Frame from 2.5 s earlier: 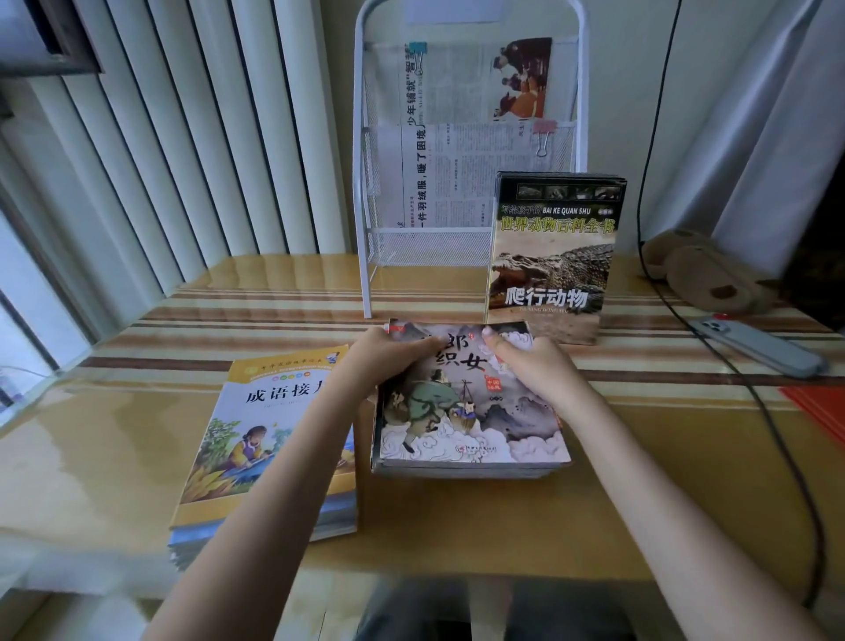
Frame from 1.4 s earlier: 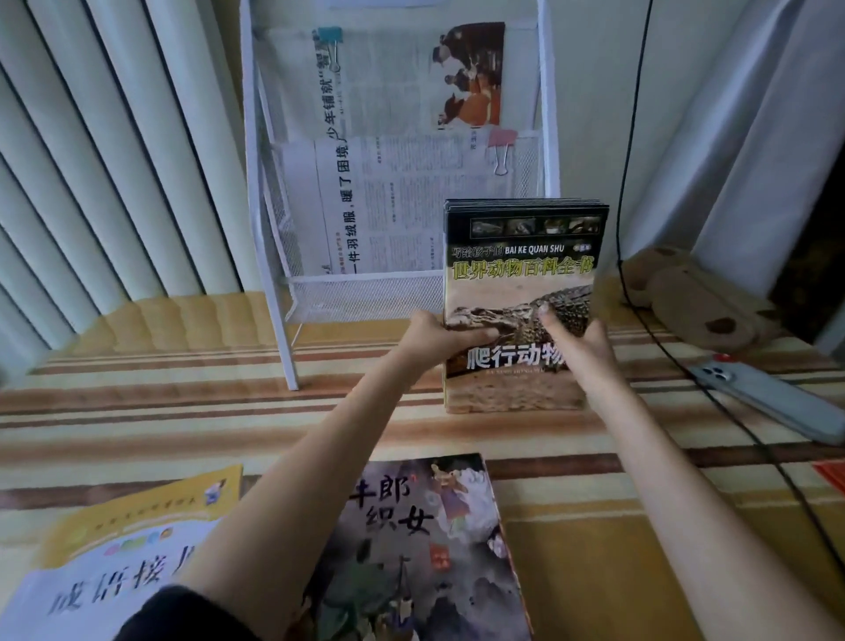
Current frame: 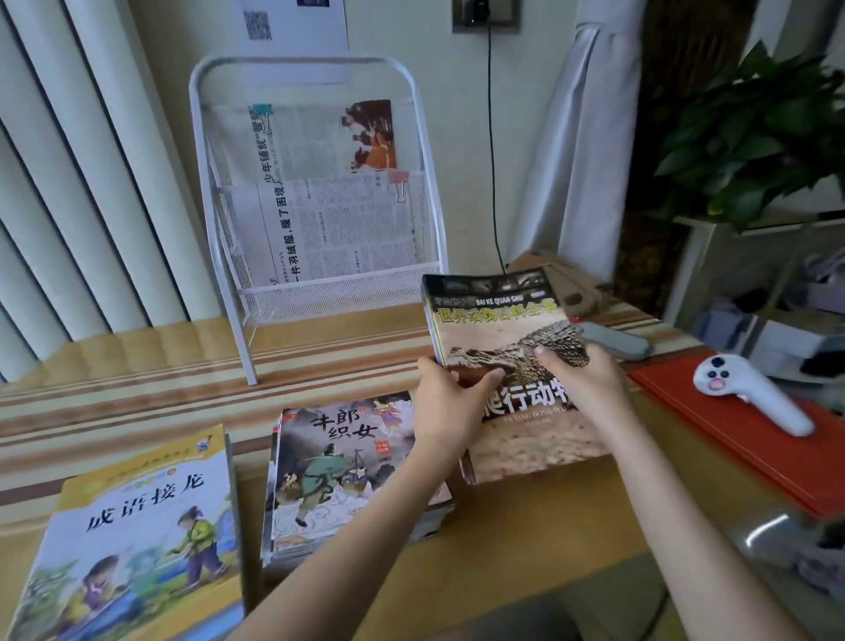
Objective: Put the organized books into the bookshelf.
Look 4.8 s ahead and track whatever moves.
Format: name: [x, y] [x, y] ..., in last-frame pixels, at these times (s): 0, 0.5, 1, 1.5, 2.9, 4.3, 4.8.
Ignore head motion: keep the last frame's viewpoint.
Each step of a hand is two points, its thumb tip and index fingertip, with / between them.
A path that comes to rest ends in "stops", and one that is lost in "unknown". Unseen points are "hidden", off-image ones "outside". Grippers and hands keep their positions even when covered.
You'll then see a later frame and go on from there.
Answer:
stack of reptile encyclopedia books: [518, 373] [525, 436] [524, 453] stops
stack of purple Cowherd and Weaver Girl books: [346, 469] [346, 469] [346, 469] [346, 469] [356, 465] [329, 414] [247, 54]
left hand: [498, 367]/[455, 373] [491, 431]/[442, 388] [455, 308]/[443, 293] [219, 214]/[214, 247] [293, 385]/[269, 402] [328, 396]/[279, 362] [240, 65]/[186, 18]
right hand: [535, 342]/[575, 339] [528, 392]/[587, 347] [460, 287]/[472, 284] [432, 196]/[440, 223] [375, 388]/[421, 349] [364, 369]/[379, 337] [294, 36]/[314, 18]

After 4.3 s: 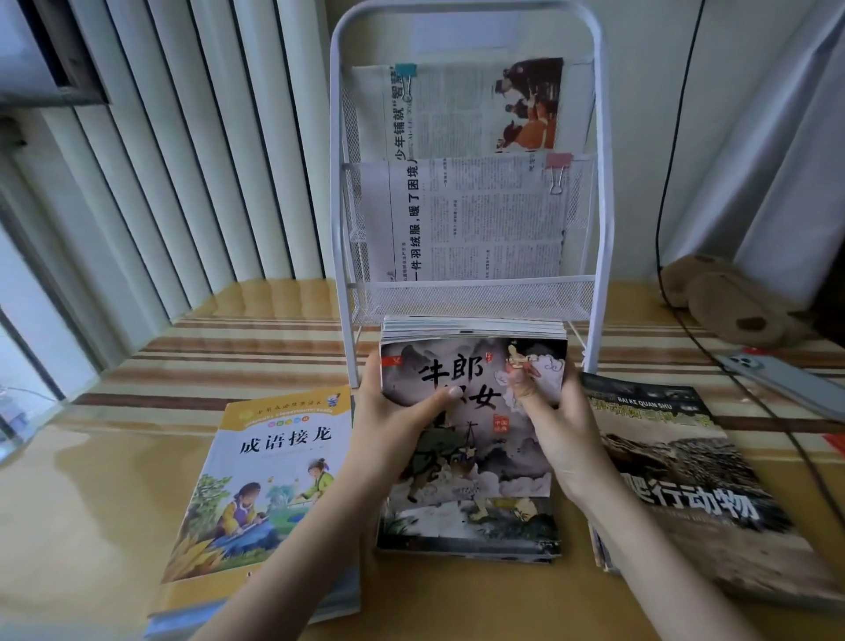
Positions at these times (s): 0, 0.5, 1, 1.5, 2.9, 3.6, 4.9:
stack of purple Cowherd and Weaver Girl books: [471, 416] [457, 31] [427, 129] [420, 134] [394, 130] stops
stack of gray-green Shennong picture books: [469, 531] [469, 531] hidden hidden [463, 485] [536, 35] [524, 129]
left hand: [461, 391]/[416, 344] [431, 30]/outside [411, 148]/[381, 76] [391, 140]/[370, 90] [446, 417]/[425, 429] outside [438, 195]/[425, 150]
right hand: [504, 371]/[519, 337] outside [433, 140]/[448, 138] [436, 154]/[447, 162] [485, 446]/[512, 404] outside [472, 236]/[483, 203]

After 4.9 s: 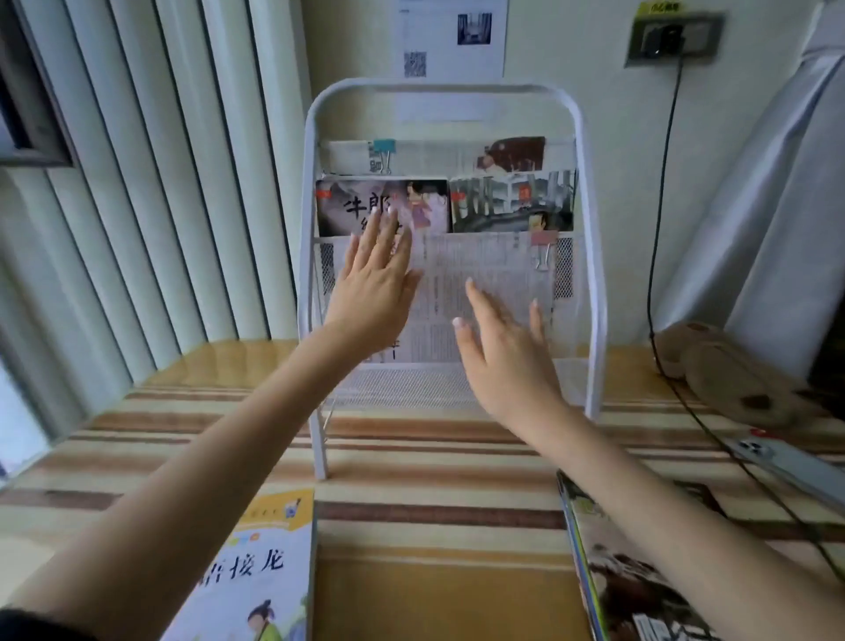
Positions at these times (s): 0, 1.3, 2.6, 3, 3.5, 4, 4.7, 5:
stack of reptile encyclopedia books: [640, 575] [640, 575] [640, 575] [640, 575] [640, 575] [640, 575] outside outside
stack of yellow idiom books: [257, 575] [255, 537] [365, 306] [360, 311] [346, 328] stops
white metal mesh book rack: [452, 278] [452, 278] [452, 278] [452, 278] [458, 271] [432, 284] [423, 288] [423, 288]
left hand: [420, 268]/[407, 219] [245, 538]/[220, 446] [364, 225]/[366, 226] [358, 241]/[351, 199] [320, 335]/[316, 370] [285, 361]/[285, 401] [651, 592]/[614, 542] [607, 522]/[597, 533]
right hand: [457, 316]/[469, 277] [281, 534]/[325, 449] [406, 264]/[455, 248] [365, 253]/[379, 216] [430, 359]/[461, 370] [418, 379]/[447, 389] [700, 543]/[737, 514] [711, 581]/[735, 525]

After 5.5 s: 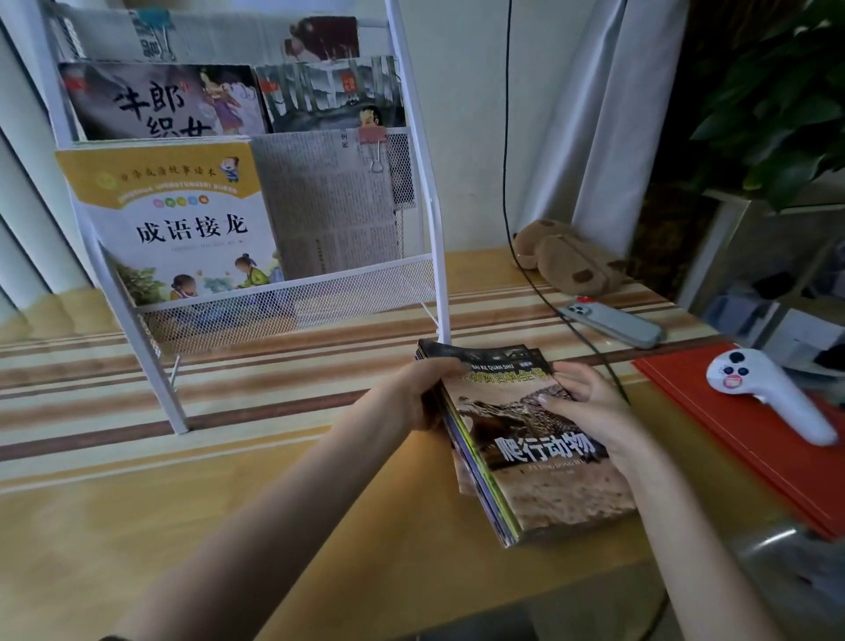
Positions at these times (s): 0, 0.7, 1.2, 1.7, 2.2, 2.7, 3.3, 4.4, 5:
stack of reptile encyclopedia books: [531, 439] [515, 445] [506, 436] [434, 303] [394, 339] [353, 50] [344, 200] stops
stack of gray-green Shennong picture books: [329, 95] [329, 95] [329, 95] [329, 95] [329, 95] [329, 95] [329, 95] [329, 95] [351, 82]
white metal mesh book rack: [257, 185] [257, 185] [257, 185] [257, 185] [257, 185] [257, 185] [257, 185] [272, 193] [274, 193]
left hand: [475, 376]/[464, 385] [454, 384]/[445, 396] [434, 352]/[446, 376] [380, 247]/[359, 244] [373, 328]/[330, 294] [307, 23]/[252, 21] [299, 84]/[272, 105] [54, 227]/[103, 264] [56, 228]/[105, 265]
right hand: [535, 400]/[548, 364] [524, 404]/[538, 378] [519, 384]/[526, 417] [479, 282]/[510, 245] [412, 349]/[433, 324] [377, 70]/[395, 65] [361, 125]/[396, 46] [426, 179]/[444, 203] [247, 105]/[259, 118]

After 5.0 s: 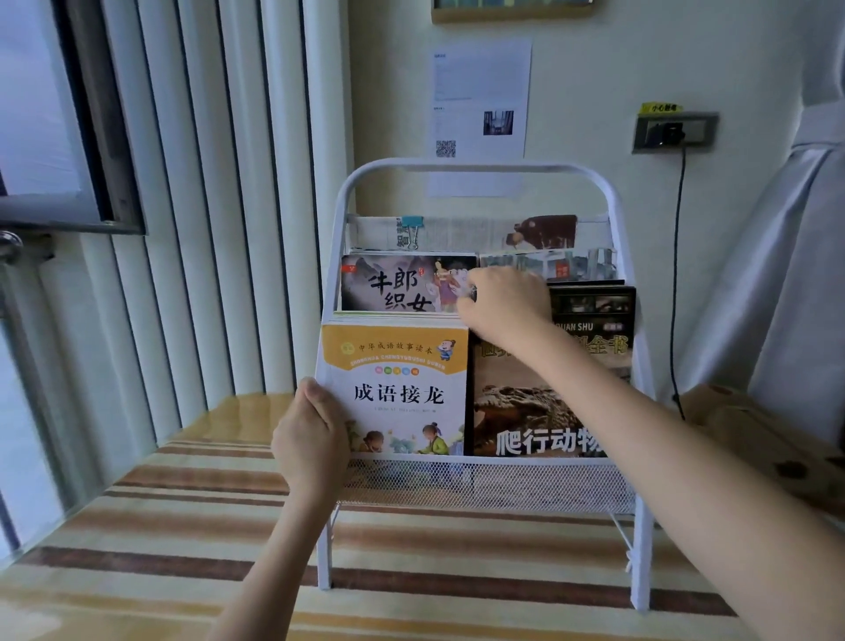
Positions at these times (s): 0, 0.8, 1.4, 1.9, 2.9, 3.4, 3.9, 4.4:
stack of gray-green Shennong picture books: [552, 267] [580, 266] [580, 266] [577, 265] [572, 273] stops
white metal mesh book rack: [482, 363] [483, 361] [483, 361] [483, 361] [483, 361] [483, 361] [485, 356] [511, 347]
left hand: [310, 381]/[323, 407] [301, 322]/[301, 317] [454, 267]/[456, 248] [428, 263]/[451, 244] [381, 313]/[371, 304] [318, 335]/[307, 350] [336, 329]/[330, 386] [371, 323]/[368, 368]
right hand: [465, 286]/[470, 294] [467, 261]/[487, 253] [466, 267]/[481, 251] [477, 255]/[483, 244] [425, 322]/[419, 297] [575, 360]/[648, 321] [587, 355]/[636, 367] [606, 349]/[657, 355]

